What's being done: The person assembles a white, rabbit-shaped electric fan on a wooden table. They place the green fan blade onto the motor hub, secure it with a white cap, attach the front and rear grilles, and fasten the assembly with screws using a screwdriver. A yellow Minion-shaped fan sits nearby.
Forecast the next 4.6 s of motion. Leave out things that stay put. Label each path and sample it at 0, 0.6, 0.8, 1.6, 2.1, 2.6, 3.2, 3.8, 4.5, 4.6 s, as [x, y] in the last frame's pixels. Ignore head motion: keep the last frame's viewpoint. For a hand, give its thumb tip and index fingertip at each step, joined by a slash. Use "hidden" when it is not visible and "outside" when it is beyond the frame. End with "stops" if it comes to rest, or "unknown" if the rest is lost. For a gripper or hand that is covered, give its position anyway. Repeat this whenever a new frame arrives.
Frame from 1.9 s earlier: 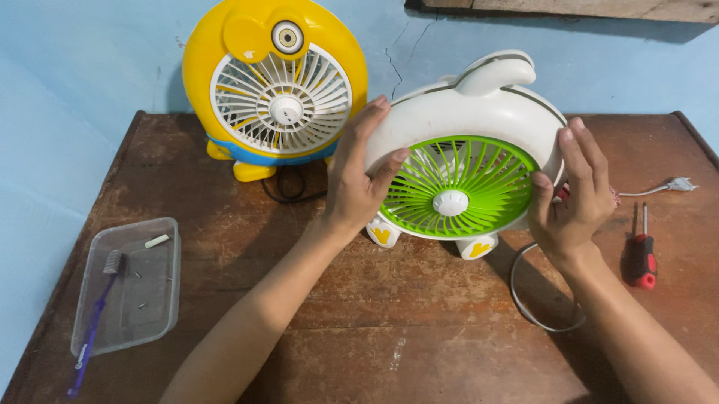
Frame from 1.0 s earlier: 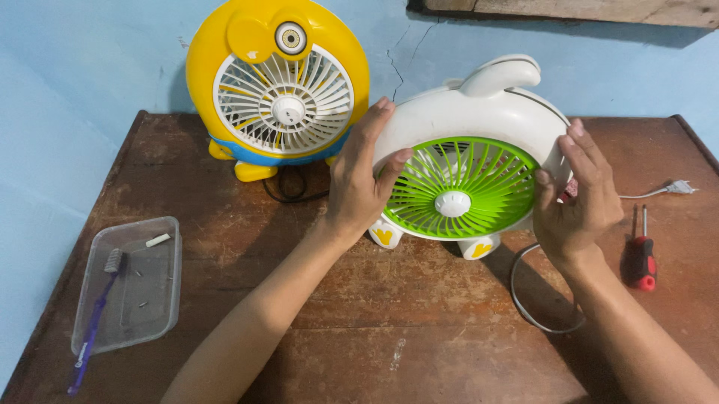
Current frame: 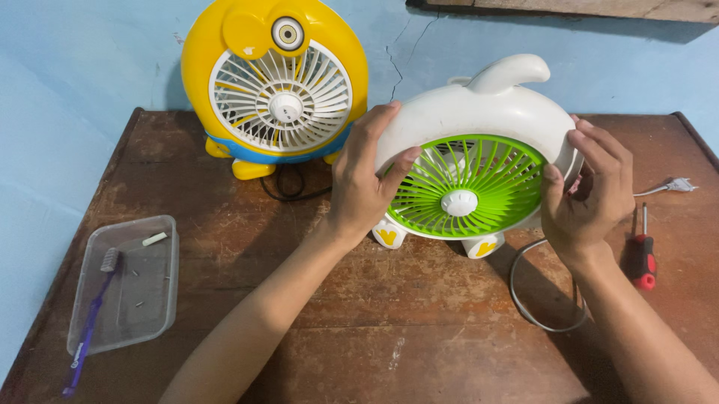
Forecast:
white rabbit-shaped fan with green grille: [471, 167] [472, 165] [471, 165] [470, 161] [469, 159] [469, 159] [468, 162] [470, 163] [494, 171] [496, 174]
left hand: [418, 150]/[391, 105] [417, 154]/[392, 107] [419, 153]/[395, 107] [432, 169]/[389, 106] [435, 177]/[390, 109] [414, 155]/[384, 123] [377, 222]/[356, 195] [403, 223]/[370, 195] [497, 299]/[460, 266] [504, 305]/[471, 269]
right hand: [550, 158]/[580, 130] [532, 172]/[583, 131] [458, 217]/[465, 189] [445, 213]/[470, 193] [445, 211]/[460, 194] [517, 186]/[565, 142] [568, 178]/[545, 140] [569, 159]/[547, 142] [497, 228]/[541, 150] [488, 238]/[541, 155]

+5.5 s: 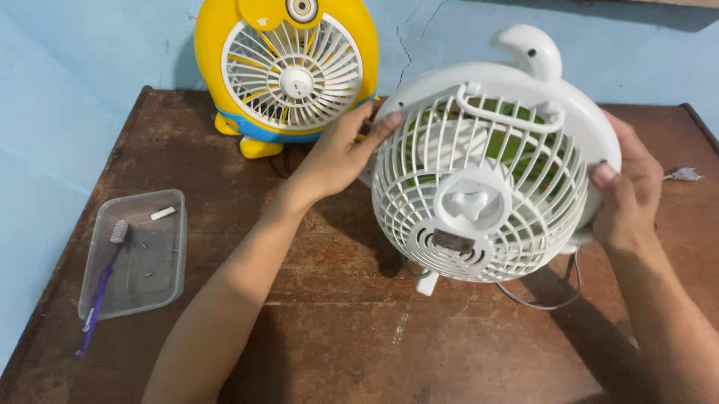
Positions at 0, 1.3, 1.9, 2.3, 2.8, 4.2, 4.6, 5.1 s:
white rabbit-shaped fan with green grille: [490, 168] [441, 153] [420, 213] [377, 255] [358, 254] [362, 228] [345, 227] [348, 225]
left hand: [391, 122]/[395, 112] [362, 101]/[368, 111] [347, 151]/[348, 166] [296, 207]/[302, 218] [273, 212]/[279, 230] [297, 211]/[297, 202] [265, 193]/[275, 211] [266, 192]/[277, 210]
right hand: [591, 167]/[585, 117] [540, 143]/[521, 157] [506, 184]/[490, 187] [449, 208]/[440, 216] [428, 204]/[421, 211] [150, 264]/[148, 264] [142, 261]/[148, 260] [140, 263]/[146, 263]

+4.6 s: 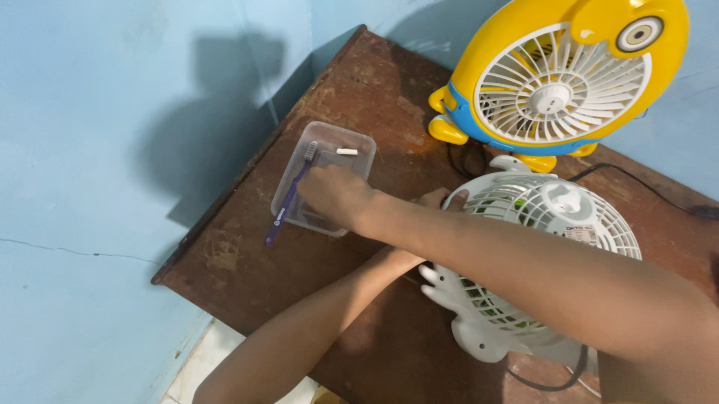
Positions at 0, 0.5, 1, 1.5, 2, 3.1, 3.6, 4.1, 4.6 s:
white rabbit-shaped fan with green grille: [534, 269] [537, 268] [554, 261] [589, 271] [652, 292] outside [700, 209] [710, 233] [710, 231]
small metal screw: hidden hidden hidden [618, 147] outside hidden hidden hidden hidden
small metal screw: hidden hidden hidden hidden hidden hidden hidden outside [396, 241]
left hand: [465, 194]/[455, 211] [466, 193]/[458, 211] [477, 198]/[472, 207] [519, 195]/[511, 179] [594, 205]/[585, 170] [669, 131]/[655, 80] [643, 135]/[635, 112] [664, 165]/[647, 120] [652, 175]/[628, 151]
right hand: [324, 197]/[327, 198] [320, 198]/[321, 199] [335, 203]/[338, 205] [612, 140]/[617, 127] outside [682, 309]/[682, 294] [678, 305]/[683, 292] outside [435, 265]/[440, 253]

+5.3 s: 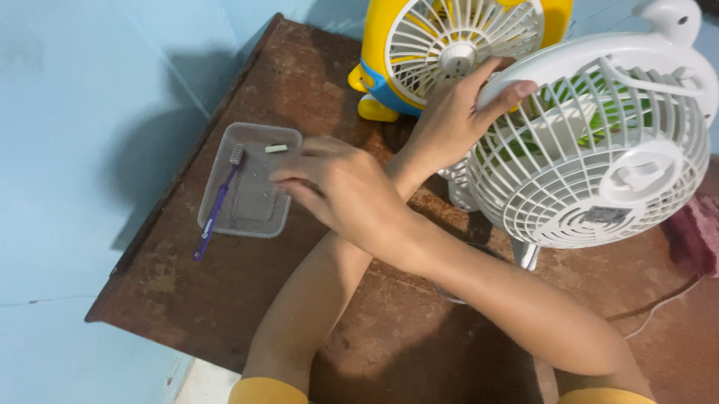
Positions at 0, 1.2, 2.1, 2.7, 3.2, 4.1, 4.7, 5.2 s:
white rabbit-shaped fan with green grille: [584, 137] [574, 163] [568, 195] [568, 236] [582, 224] [579, 220] [596, 252] [582, 249]
small metal screw: hidden [705, 27] hidden hidden hidden hidden [687, 105] [687, 105]
left hand: [524, 94]/[513, 76] [517, 89]/[513, 57] [510, 112]/[508, 98] [651, 101]/[634, 91] [636, 90]/[612, 82] [629, 82]/[604, 73] [645, 109]/[625, 109] [620, 109]/[607, 99]
right hand: [281, 187]/[273, 173] [684, 32]/[704, 21] [682, 117]/[641, 105] [676, 153]/[630, 150] outside outside outside outside

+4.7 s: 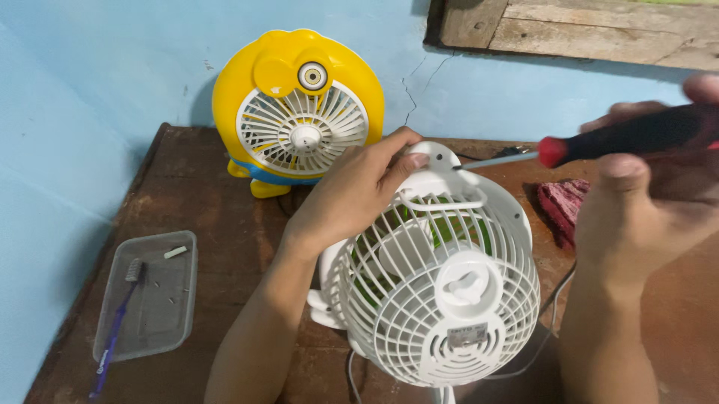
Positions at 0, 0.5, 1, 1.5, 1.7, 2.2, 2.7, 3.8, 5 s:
white rabbit-shaped fan with green grille: [433, 281] [424, 279] [421, 279] [430, 295] [429, 293] stops
red and black screwdriver: hidden hidden [453, 156] [450, 149] [443, 149] [435, 163] [440, 163] [411, 161] [429, 168]
small metal screw: [439, 157] [439, 157] [419, 155] [426, 167] stops
left hand: [422, 157]/[420, 155] [409, 159]/[407, 149] [404, 161]/[405, 153] [415, 173]/[412, 168] [414, 172]/[412, 165] [422, 169]/[421, 148] [419, 167]/[413, 155] stops
right hand: [604, 157]/[672, 105] [543, 163]/[622, 114] [508, 169]/[604, 122] [551, 166]/[643, 143] [557, 176]/[625, 145] [538, 176]/[594, 157] [514, 177]/[557, 166] [523, 167]/[527, 156] [529, 176]/[526, 155]

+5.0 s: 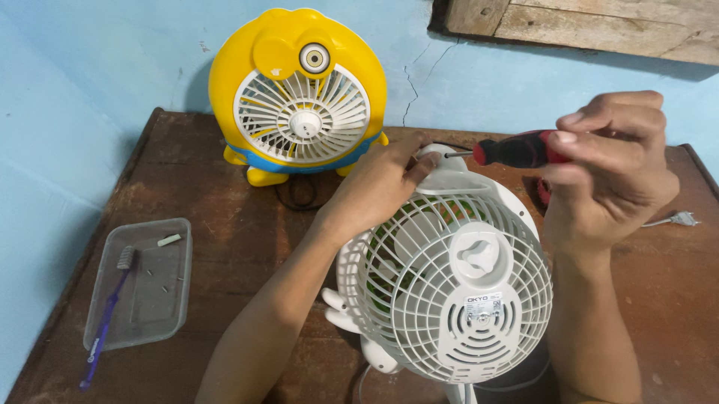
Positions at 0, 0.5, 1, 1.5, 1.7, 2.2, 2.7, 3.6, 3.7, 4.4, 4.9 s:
red and black screwdriver: [511, 150] [507, 150] [509, 149] [494, 155] [492, 154] [507, 152] [504, 152] [490, 157] [484, 156] [492, 160] [481, 163]
right hand: [559, 168]/[557, 145] [558, 157]/[557, 151] [558, 157]/[567, 143] [542, 163]/[545, 152] [526, 172]/[549, 158] [540, 159]/[594, 151] [542, 154]/[580, 154] [533, 163]/[542, 164] [531, 168]/[538, 164] [498, 177]/[529, 151] [498, 169]/[512, 151]

